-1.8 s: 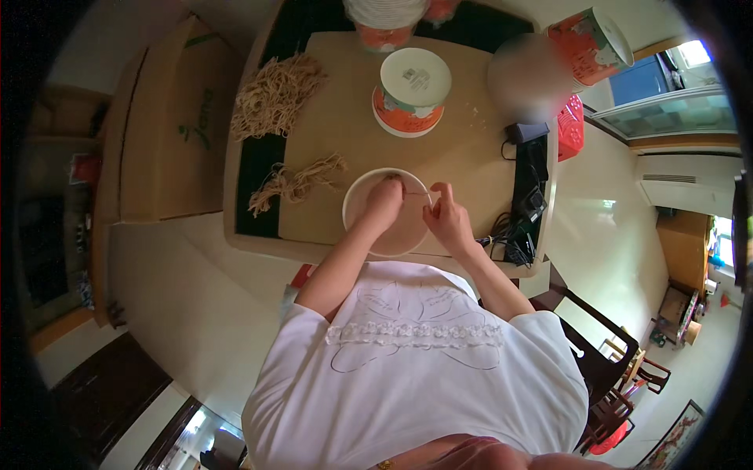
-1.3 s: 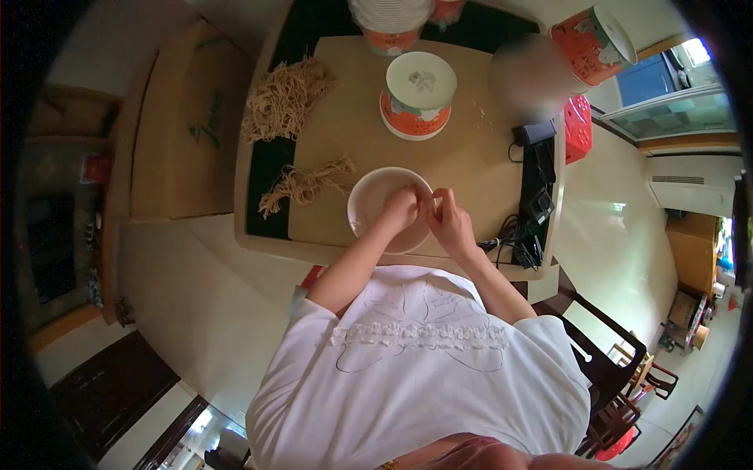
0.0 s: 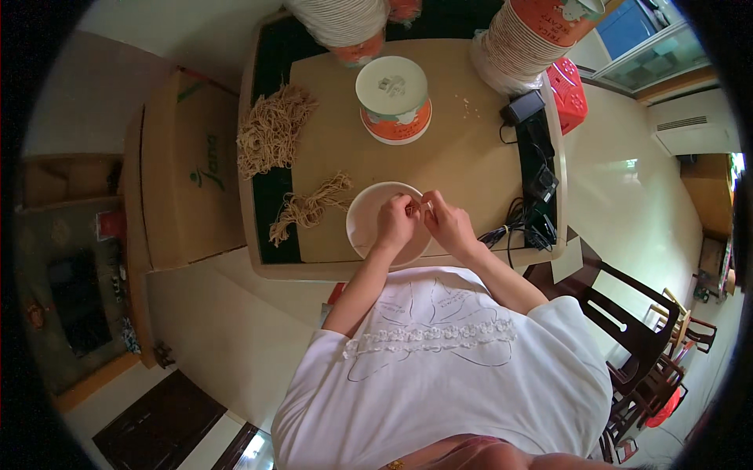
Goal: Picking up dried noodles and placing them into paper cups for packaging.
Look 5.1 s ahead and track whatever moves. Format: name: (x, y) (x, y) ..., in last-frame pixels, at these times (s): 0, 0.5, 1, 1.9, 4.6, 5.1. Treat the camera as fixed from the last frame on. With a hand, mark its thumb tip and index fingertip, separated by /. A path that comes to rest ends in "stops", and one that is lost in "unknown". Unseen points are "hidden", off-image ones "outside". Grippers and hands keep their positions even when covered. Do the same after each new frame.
orange paper cup with white inside: (387, 223) (389, 216) (408, 207) (406, 213) (555, 3) (555, 4)
tan twine strand: (419, 208) (430, 214) (437, 203) (458, 218) hidden hidden
left hand: (416, 207)/(414, 205) (438, 232)/(434, 232) (425, 211)/(430, 217) (454, 215)/(456, 221) unknown
right hand: (429, 211)/(429, 201) (433, 208)/(434, 193) (444, 200)/(446, 194) (452, 189)/(440, 200) (577, 4)/outside (578, 9)/outside

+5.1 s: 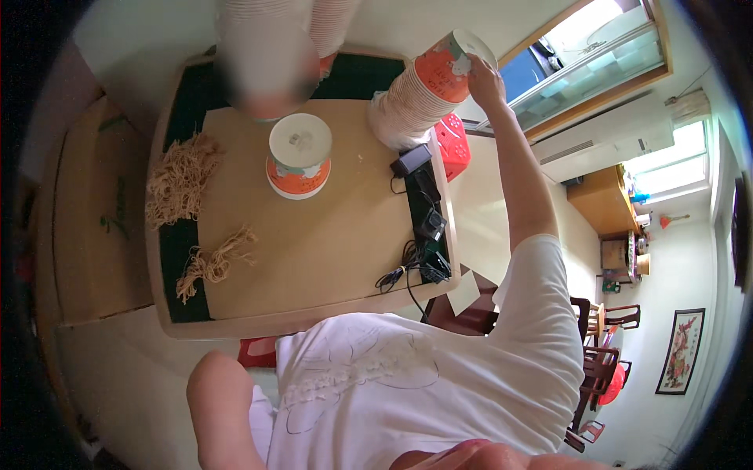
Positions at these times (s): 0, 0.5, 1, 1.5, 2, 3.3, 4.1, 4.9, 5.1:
orange paper cup with white inside: (300, 153) (299, 149) (296, 151) (303, 151) (308, 150) (323, 256) stops
right hand: (474, 71)/(472, 54) (329, 167)/(324, 158) (315, 168)/(314, 165) (317, 166)/(316, 165) (322, 164)/(321, 163) (357, 224)/(349, 224) (376, 219)/(377, 207) (316, 233)/(309, 224) (230, 252)/(224, 242)

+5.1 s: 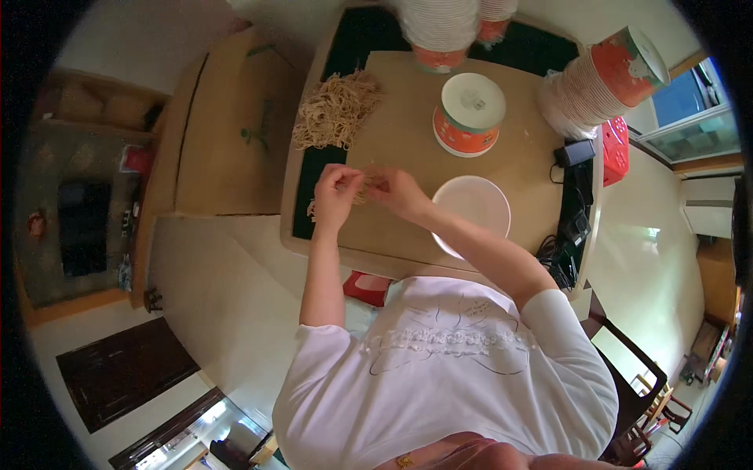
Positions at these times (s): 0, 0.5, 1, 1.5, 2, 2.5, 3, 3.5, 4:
orange paper cup with white inside: (472, 214) (472, 214) (472, 214) (467, 218) (433, 222) stops
tan twine strand: (364, 176) (371, 176) (449, 182) (532, 192) (499, 213) (478, 216) (472, 216) (478, 227) hidden
left hand: (359, 177)/(356, 173) (325, 205)/(319, 197) (318, 209)/(313, 202) (440, 190)/(443, 179) (476, 209)/(483, 192) (456, 221)/(455, 219) (464, 223)/(463, 218) (454, 219)/(452, 219) (451, 228)/(449, 229)
right hand: (374, 189)/(370, 178) (379, 170)/(378, 169) (628, 130)/(624, 123) (535, 187)/(532, 182) (508, 208)/(505, 203) (484, 220)/(484, 221) (473, 220)/(472, 221) (492, 231)/(490, 217) (447, 197)/(438, 188)

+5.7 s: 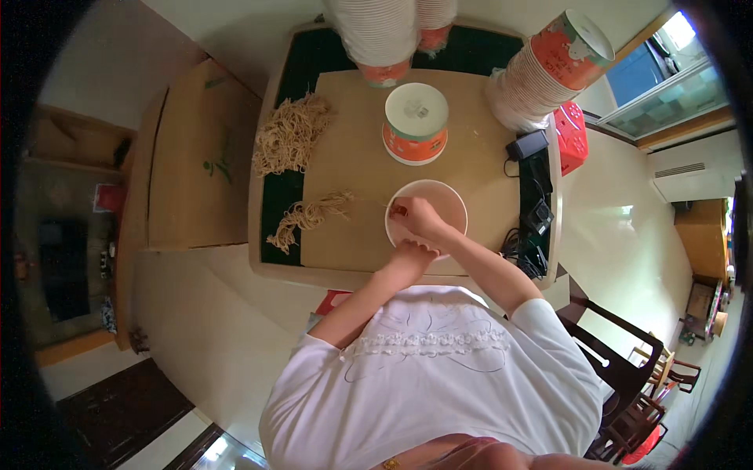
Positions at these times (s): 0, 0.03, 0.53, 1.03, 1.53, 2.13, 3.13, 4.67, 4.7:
orange paper cup with white inside: (427, 220) (428, 220) (413, 215) (413, 215) (413, 215) (410, 218) (401, 212) (394, 215) (395, 215)
tan twine strand: (389, 207) (388, 205) (476, 228) (473, 230) (453, 225) (453, 234) (452, 220) (417, 212) (417, 212)
left hand: (424, 259)/(431, 258) (422, 258)/(430, 256) (442, 236)/(443, 219) (450, 239)/(452, 237) (444, 224)/(443, 227) (438, 217)/(437, 209) (438, 232)/(435, 213) (400, 233)/(400, 203) (401, 232)/(400, 202)
right hand: (398, 214)/(396, 210) (397, 214)/(396, 209) (508, 213)/(507, 216) (486, 228)/(490, 226) (455, 230)/(457, 225) (451, 213)/(450, 213) (470, 206)/(465, 201) (414, 209)/(415, 209) (414, 210)/(416, 209)

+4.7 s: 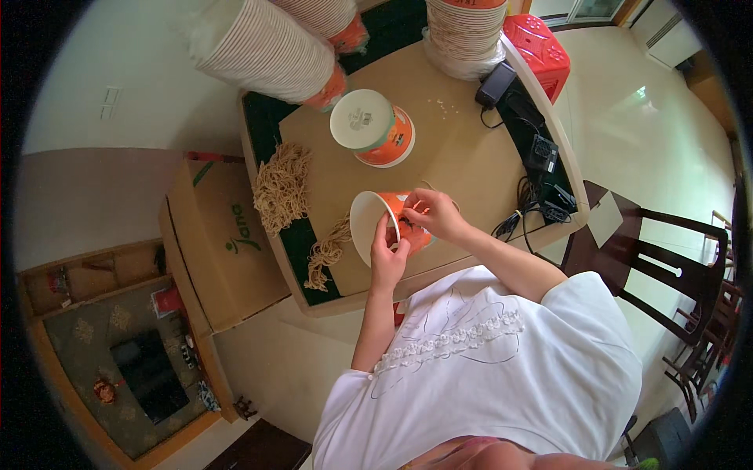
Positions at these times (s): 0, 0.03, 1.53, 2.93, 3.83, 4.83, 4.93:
orange paper cup with white inside: (389, 226) (389, 226) (404, 232) (408, 233) (410, 236) (411, 242) (411, 251)
tan twine strand: (411, 211) (411, 211) (428, 221) (444, 209) (415, 247) (450, 217) (448, 225)
left hand: (404, 238)/(392, 210) (404, 237)/(392, 210) (427, 224)/(428, 226) (426, 191)/(419, 192) (393, 270)/(394, 273) (441, 220)/(443, 223) (443, 231)/(443, 234)
right hand: (406, 211)/(408, 210) (406, 212)/(408, 210) (386, 215)/(373, 215) (449, 235)/(453, 232) (447, 238)/(452, 237) (456, 226)/(453, 221) (455, 230)/(452, 224)

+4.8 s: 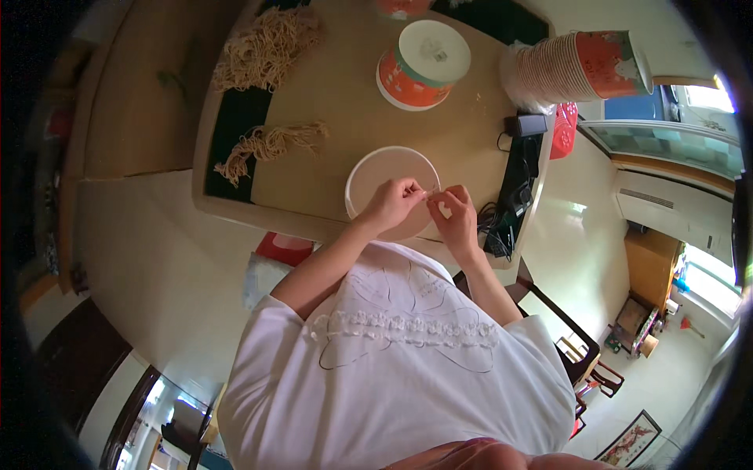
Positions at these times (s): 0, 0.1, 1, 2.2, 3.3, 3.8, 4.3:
orange paper cup with white inside: (392, 194) (387, 204) (395, 179) (402, 187) (397, 185) (388, 182) (389, 185)
tan twine strand: (431, 194) (425, 200) (431, 185) (434, 197) (445, 185) (437, 180) (432, 190)
left hand: (421, 191)/(417, 194) (419, 202)/(414, 204) (424, 173)/(431, 180) (439, 188)/(438, 194) (439, 186)/(443, 186) (430, 183)/(433, 180) (433, 193)/(429, 191)
right hand: (431, 206)/(433, 200) (429, 209)/(430, 202) (438, 195)/(440, 189) (438, 204)/(437, 196) (452, 192)/(452, 184) (445, 182)/(445, 177) (449, 179)/(449, 171)

